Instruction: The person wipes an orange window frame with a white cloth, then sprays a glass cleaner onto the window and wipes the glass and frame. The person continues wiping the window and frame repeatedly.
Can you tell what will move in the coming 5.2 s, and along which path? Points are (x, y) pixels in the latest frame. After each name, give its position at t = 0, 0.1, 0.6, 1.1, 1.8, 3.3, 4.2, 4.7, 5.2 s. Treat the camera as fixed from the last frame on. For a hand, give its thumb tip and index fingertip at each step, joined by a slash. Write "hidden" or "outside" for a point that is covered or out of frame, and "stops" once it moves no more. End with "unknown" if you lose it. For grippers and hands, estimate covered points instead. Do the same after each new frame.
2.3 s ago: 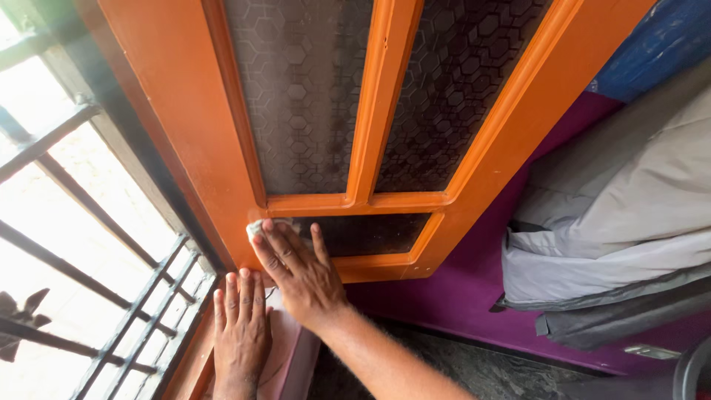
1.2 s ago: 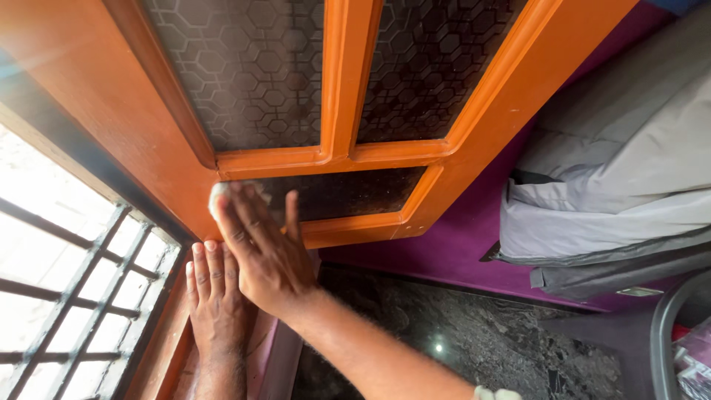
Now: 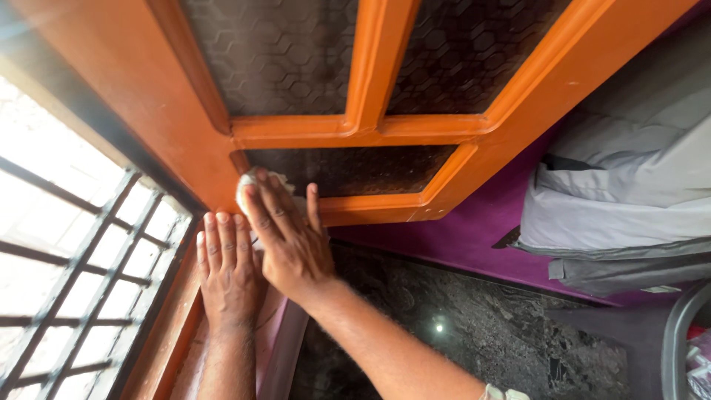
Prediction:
white cloth: (253, 190) (266, 202) (271, 211) (261, 201) (265, 197) (259, 139) (275, 141) (279, 150) (279, 160)
left hand: (256, 249)/(235, 217) (253, 252)/(235, 219) (249, 253)/(238, 217) (254, 254)/(241, 219) (257, 251)/(244, 217) (252, 272)/(238, 226) (255, 234)/(231, 206) (244, 174)/(181, 140) (243, 181)/(182, 157)
right hand: (270, 224)/(252, 191) (276, 234)/(255, 198) (287, 241)/(258, 205) (277, 227)/(254, 195) (278, 224)/(260, 190) (281, 176)/(235, 154) (306, 170)/(264, 145) (308, 180)/(270, 155) (296, 196)/(271, 166)

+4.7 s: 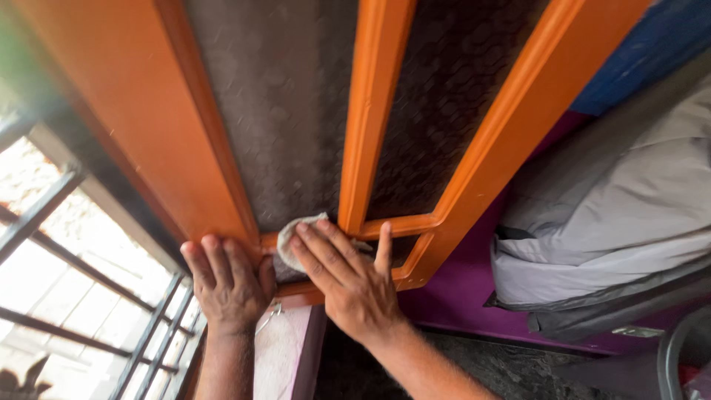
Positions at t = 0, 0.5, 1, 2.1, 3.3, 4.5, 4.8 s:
white cloth: (300, 239) (301, 246) (311, 244) (313, 245) (287, 252) (415, 227) (372, 227)
left hand: (269, 258)/(224, 236) (268, 264)/(227, 250) (266, 260)/(225, 247) (269, 261)/(233, 244) (270, 262)/(233, 245) (344, 245)/(327, 206) (343, 242)/(327, 207)
right hand: (323, 261)/(294, 244) (314, 274)/(295, 252) (324, 269)/(304, 248) (314, 267)/(310, 244) (297, 279)/(283, 257) (421, 249)/(417, 224) (379, 253)/(367, 233)

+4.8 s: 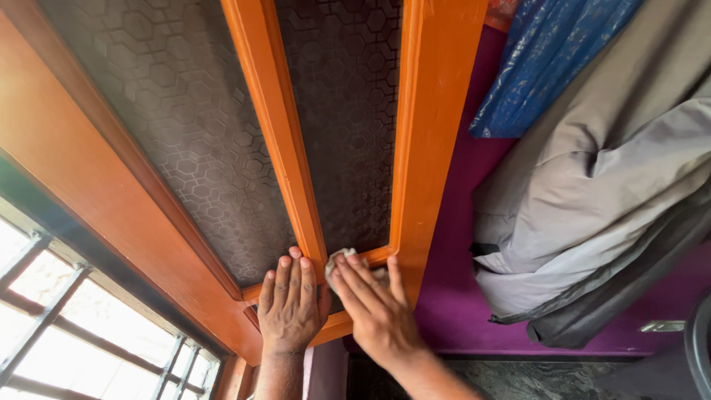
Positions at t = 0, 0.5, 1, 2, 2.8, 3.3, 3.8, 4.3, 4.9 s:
white cloth: (342, 267) (355, 264) (374, 259) (375, 202) (385, 143) outside outside outside outside
left hand: (323, 284)/(301, 256) (322, 287)/(300, 259) (325, 288)/(292, 259) (317, 207)/(313, 163) (307, 111)/(298, 58) (289, 94)/(291, 43) (289, 104)/(294, 40) (292, 106)/(299, 39) (287, 106)/(292, 32)
right hand: (353, 289)/(338, 273) (365, 291)/(351, 265) (390, 277)/(376, 253) (378, 230)/(387, 191) (396, 183)/(400, 133) (396, 10)/outside outside outside outside

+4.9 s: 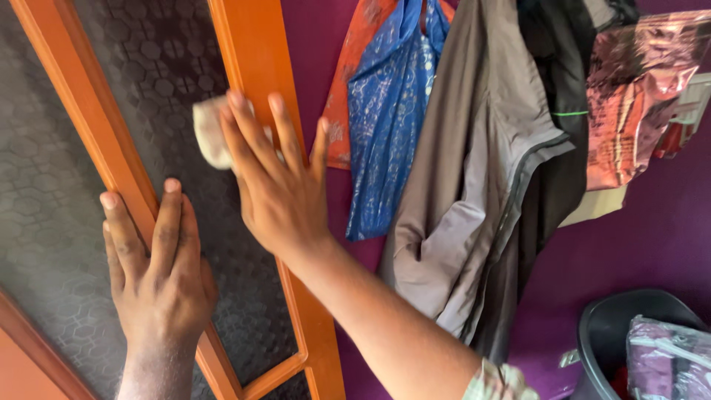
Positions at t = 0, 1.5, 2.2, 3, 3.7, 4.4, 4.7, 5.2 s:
white cloth: (219, 131) (227, 174) (198, 38) (93, 29) (168, 242) (42, 155) outside outside
left hand: (183, 247)/(183, 201) (176, 250)/(176, 200) (178, 260)/(173, 206) (177, 270)/(163, 213) (185, 314)/(154, 282) (106, 319)/(53, 284) (19, 295)/outside (20, 307)/outside
right hand: (241, 163)/(228, 113) (248, 200)/(231, 157) (195, 80)/(212, 41) (129, 93)/(105, 24) (185, 275)/(166, 241) (100, 198)/(55, 152) (1, 110)/outside (33, 99)/outside

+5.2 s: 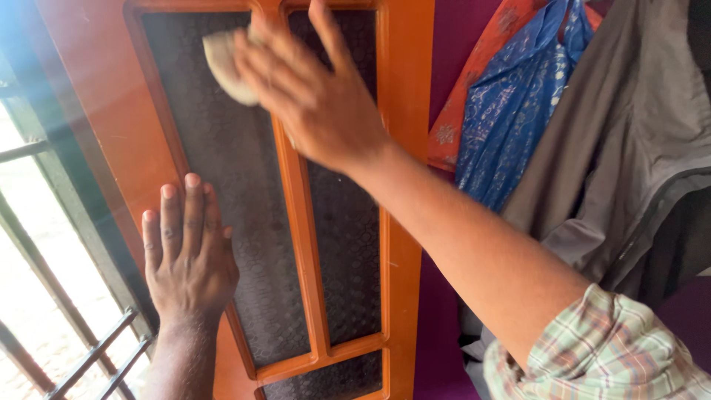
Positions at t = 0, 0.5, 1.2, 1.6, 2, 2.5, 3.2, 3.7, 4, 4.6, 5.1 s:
white cloth: (233, 64) (254, 139) (270, 158) (280, 195) (267, 178) (280, 221) (298, 296) (306, 327) (296, 246) (309, 346) (348, 229)
left hand: (224, 230)/(206, 186) (224, 224)/(212, 184) (233, 230)/(224, 194) (228, 255)/(227, 218) (218, 268)/(216, 235) (231, 286)/(231, 261) (234, 312)/(237, 278) (242, 323)/(245, 291) (245, 322)/(249, 288) (241, 328)/(246, 293) (254, 319)/(235, 289)
right hand: (276, 83)/(246, 56) (280, 164)/(254, 136) (284, 187)/(270, 158) (298, 206)/(282, 197) (291, 185)/(269, 177) (303, 222)/(283, 215) (310, 313)/(303, 300) (315, 339)/(303, 320) (319, 256)/(304, 247) (323, 357)/(315, 345) (373, 244)/(357, 236)

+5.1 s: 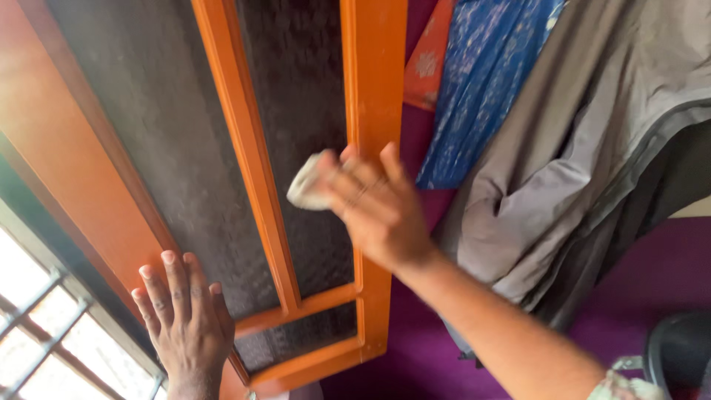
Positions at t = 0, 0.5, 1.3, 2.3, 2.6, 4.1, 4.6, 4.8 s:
white cloth: (312, 183) outside outside outside outside outside outside outside
left hand: (215, 288)/(188, 258) (153, 109)/(82, 13) outside outside outside (29, 17)/outside outside (16, 3)/outside
right hand: (343, 198)/(324, 190) outside outside outside outside outside outside outside

